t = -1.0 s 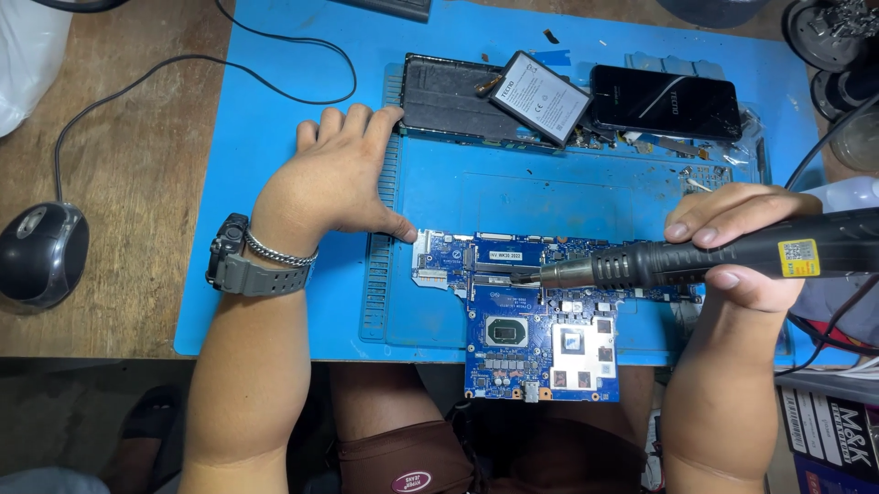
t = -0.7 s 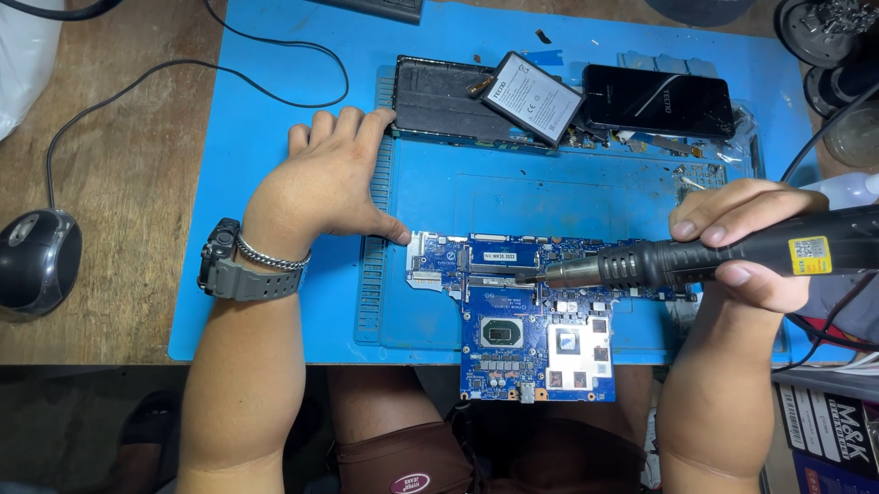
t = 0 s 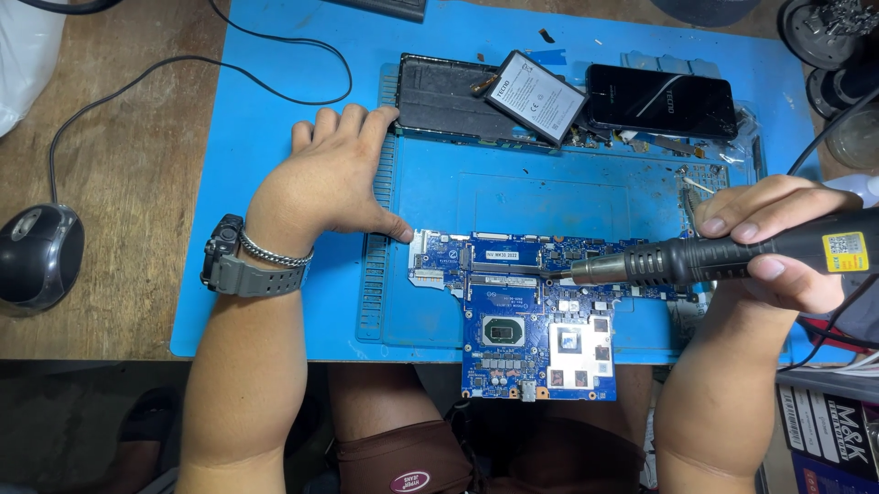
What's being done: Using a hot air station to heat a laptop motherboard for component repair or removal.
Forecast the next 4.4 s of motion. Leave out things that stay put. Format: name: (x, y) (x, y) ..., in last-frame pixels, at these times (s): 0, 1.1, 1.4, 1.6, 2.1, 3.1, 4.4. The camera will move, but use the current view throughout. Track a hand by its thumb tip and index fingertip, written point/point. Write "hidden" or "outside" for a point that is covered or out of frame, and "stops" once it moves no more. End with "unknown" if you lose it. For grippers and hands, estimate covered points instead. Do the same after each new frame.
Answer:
black hot air gun: (742, 255) (705, 268) (686, 269) (682, 269) (673, 268) (669, 264) (673, 253)
left hand: (411, 242)/(393, 112) (412, 243)/(396, 112) (412, 243)/(396, 115) (411, 243)/(395, 114) (415, 242)/(395, 116) (415, 242)/(395, 114) (117, 121)/outside
right hand: (757, 258)/(746, 234) (716, 283)/(700, 251) (692, 291)/(680, 248) (686, 290)/(675, 249) (682, 293)/(668, 248) (677, 287)/(662, 242) (678, 270)/(667, 228)

